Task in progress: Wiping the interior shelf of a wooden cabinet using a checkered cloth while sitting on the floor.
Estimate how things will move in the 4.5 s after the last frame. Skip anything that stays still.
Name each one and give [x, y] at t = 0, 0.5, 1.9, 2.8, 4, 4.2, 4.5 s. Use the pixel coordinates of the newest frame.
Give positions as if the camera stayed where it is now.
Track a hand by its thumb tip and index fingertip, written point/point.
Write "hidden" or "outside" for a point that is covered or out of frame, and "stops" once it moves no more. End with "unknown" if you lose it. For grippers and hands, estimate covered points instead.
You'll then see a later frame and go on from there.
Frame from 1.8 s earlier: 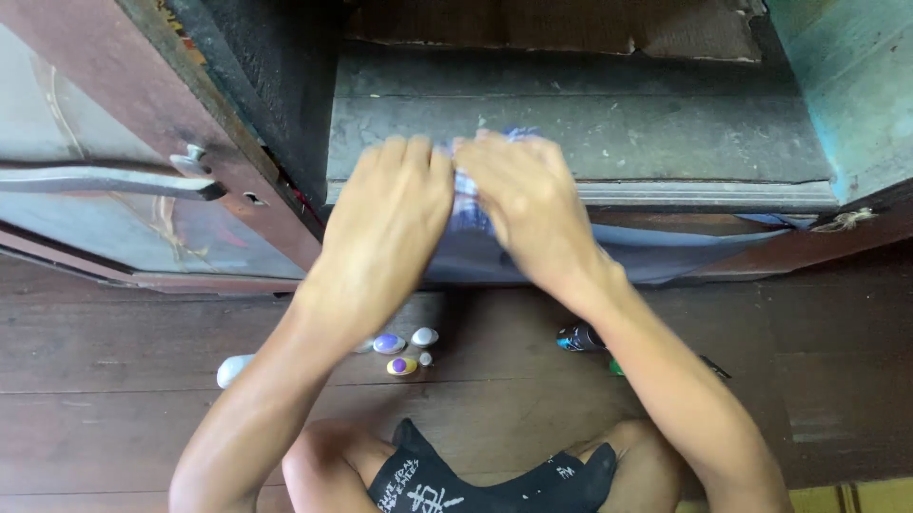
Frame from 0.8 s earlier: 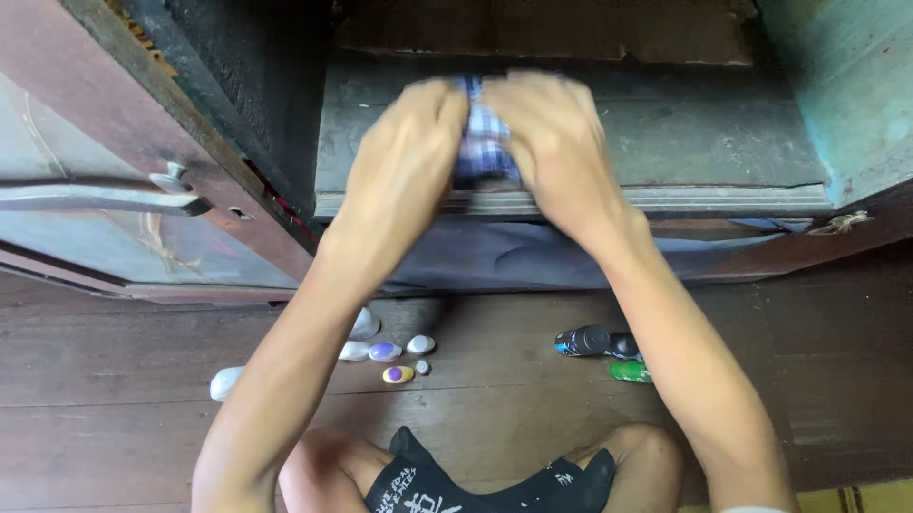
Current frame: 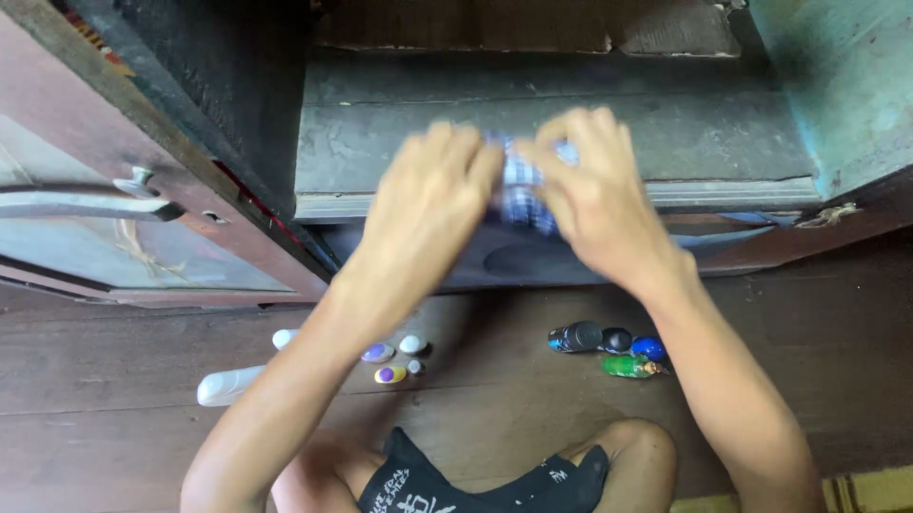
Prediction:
blue and white checkered cloth: [522, 182] [509, 177] [597, 116] [641, 116] [628, 109] [645, 199] [704, 239]
left hand: [483, 173]/[488, 166] [484, 182]/[482, 179] [550, 108]/[569, 91] [567, 122]/[605, 98] [600, 124]/[598, 107] [622, 207]/[612, 196] [672, 236]/[660, 233]
right hand: [528, 178]/[518, 155] [514, 184]/[505, 160] [606, 108]/[597, 76] [647, 113]/[641, 83] [641, 116]/[630, 86] [656, 209]/[651, 176] [713, 239]/[703, 214]

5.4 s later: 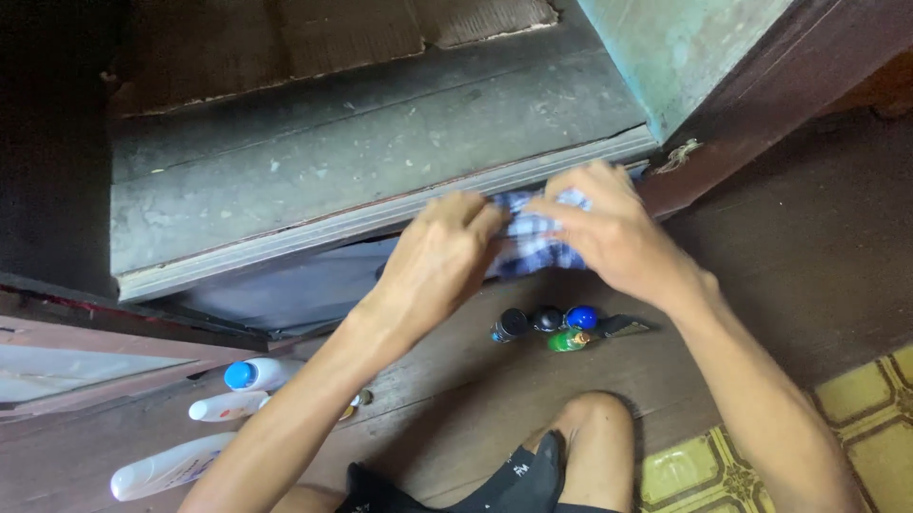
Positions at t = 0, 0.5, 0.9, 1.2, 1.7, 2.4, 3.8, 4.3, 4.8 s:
blue and white checkered cloth: [529, 232] [504, 106] [569, 187] [530, 67] [564, 195] [573, 103] [457, 228] [357, 244] [242, 163]
left hand: [495, 247]/[493, 234] [464, 119]/[471, 117] [537, 190]/[536, 187] [482, 77]/[504, 54] [550, 219]/[539, 198] [539, 118]/[539, 109] [425, 245]/[434, 216] [334, 267]/[336, 246] [192, 187]/[214, 152]
right hand: [543, 230]/[523, 209] [518, 110]/[498, 84] [591, 179]/[568, 164] [546, 55]/[529, 34] [580, 199]/[568, 177] [602, 102]/[573, 81] [480, 219]/[460, 202] [371, 246]/[365, 232] [258, 163]/[241, 133]

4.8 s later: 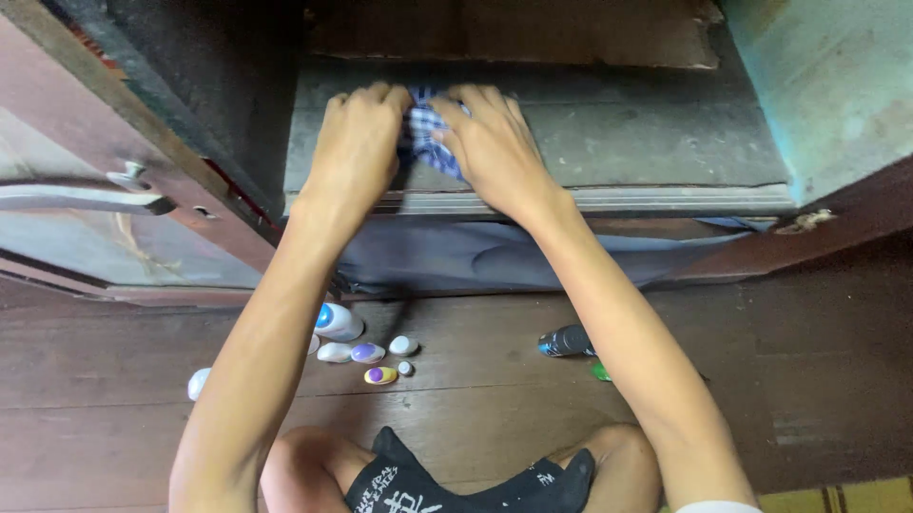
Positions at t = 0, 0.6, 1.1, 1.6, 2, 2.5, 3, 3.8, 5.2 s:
blue and white checkered cloth: [422, 131] [383, 199] [470, 160] [513, 257] [539, 270] [575, 252] [630, 262] [736, 218] [491, 117]
left hand: [370, 140]/[401, 115] [344, 207]/[350, 199] [436, 167]/[447, 155] [472, 261]/[485, 249] [506, 272]/[517, 257] [533, 262]/[549, 245] [579, 254]/[597, 243] [680, 213]/[698, 208] [450, 119]/[475, 95]
right hand: [439, 134]/[432, 104] [396, 209]/[378, 188] [487, 166]/[471, 139] [540, 257]/[520, 237] [569, 267]/[551, 252] [599, 254]/[581, 240] [659, 251]/[640, 236] [745, 222]/[740, 207] [501, 123]/[494, 85]

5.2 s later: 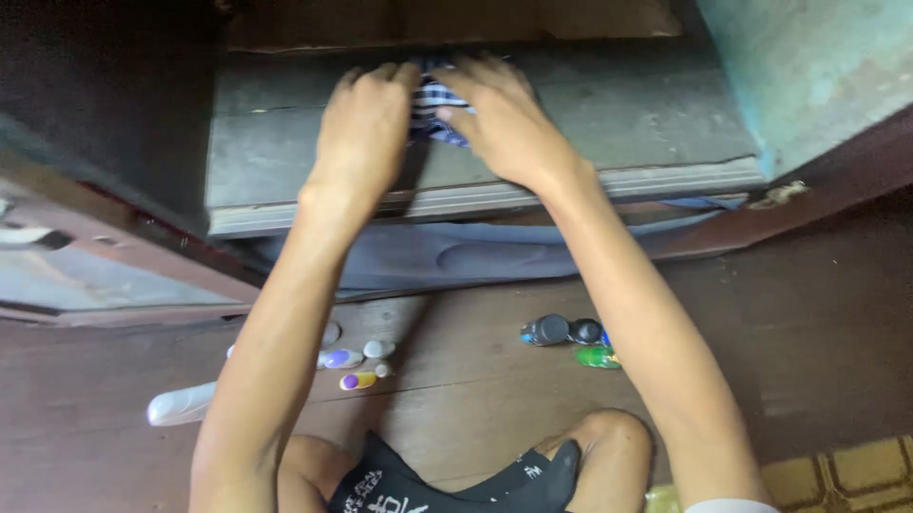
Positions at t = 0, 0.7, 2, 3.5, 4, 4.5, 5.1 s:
blue and white checkered cloth: [432, 103] [321, 233] [537, 140] [667, 112] [704, 101] [685, 272] [540, 374]
left hand: [388, 108]/[413, 79] [267, 246]/[283, 227] [505, 137]/[499, 130] [620, 113]/[638, 104] [643, 101]/[682, 85] [639, 258]/[659, 248] [514, 374]/[523, 362]
right hand: [442, 110]/[432, 67] [337, 231]/[315, 210] [559, 145]/[535, 112] [689, 116]/[675, 87] [739, 103]/[720, 64] [718, 267]/[692, 247] [564, 375]/[547, 355]

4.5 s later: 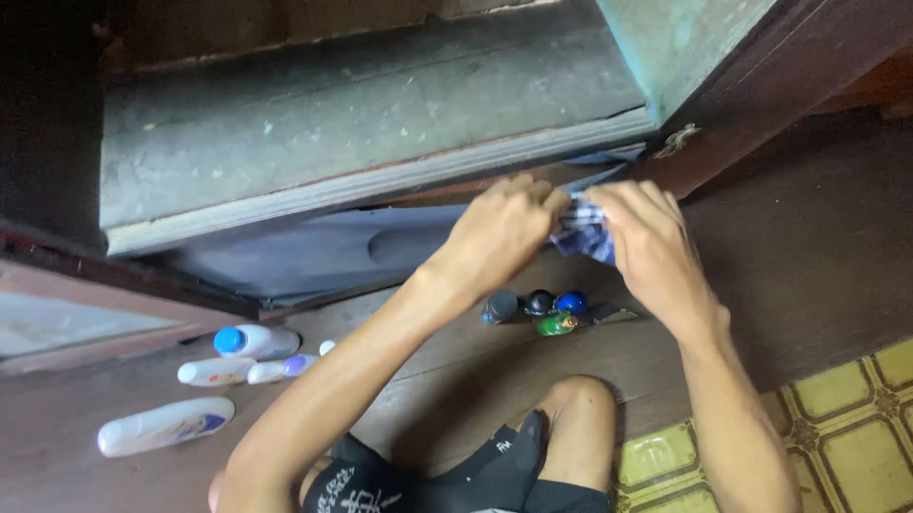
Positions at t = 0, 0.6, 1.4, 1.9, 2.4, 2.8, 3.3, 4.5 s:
blue and white checkered cloth: [582, 225] [473, 345] [426, 397] [431, 401] [434, 423] [431, 414] [431, 406] [439, 390]
left hand: [541, 218]/[557, 206] [448, 349]/[452, 336] [412, 418]/[415, 392] [416, 408]/[411, 379] [413, 413]/[412, 397] [415, 412]/[398, 385] [410, 417]/[416, 394] [398, 419]/[398, 400]
right hand: [607, 215]/[583, 200] [498, 343]/[477, 326] [441, 404]/[433, 384] [447, 403]/[439, 380] [441, 408]/[443, 391] [443, 397]/[443, 366] [438, 423]/[433, 390] [492, 349]/[494, 355]

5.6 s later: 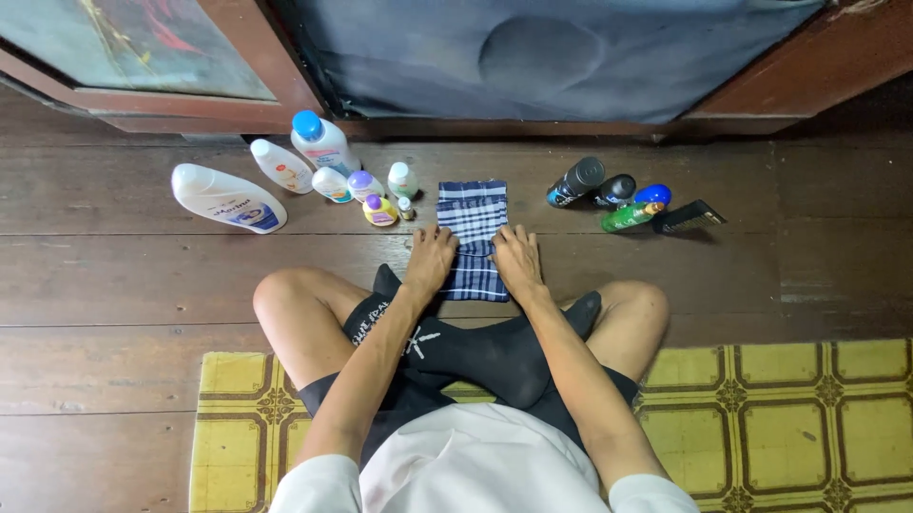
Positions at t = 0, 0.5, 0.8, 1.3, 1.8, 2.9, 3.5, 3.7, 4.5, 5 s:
blue and white checkered cloth: [472, 241] [486, 254] [482, 259] [474, 253] [481, 262] [476, 282] [482, 256] [483, 251] [485, 260] [484, 262]
left hand: [451, 253]/[454, 245] [464, 240]/[461, 231] [458, 241]/[458, 223] [451, 278]/[458, 251] [463, 264]/[463, 252] [464, 286]/[467, 268] [466, 266]/[472, 234] [467, 263]/[473, 230] [464, 263]/[468, 245] [458, 270]/[460, 245]
right hand: [492, 254]/[493, 242] [506, 249]/[509, 233] [496, 238]/[496, 218] [493, 264]/[484, 249] [501, 261]/[498, 257] [484, 287]/[489, 280] [483, 259]/[488, 224] [483, 256]/[489, 221] [494, 265]/[490, 240] [490, 268]/[490, 241]

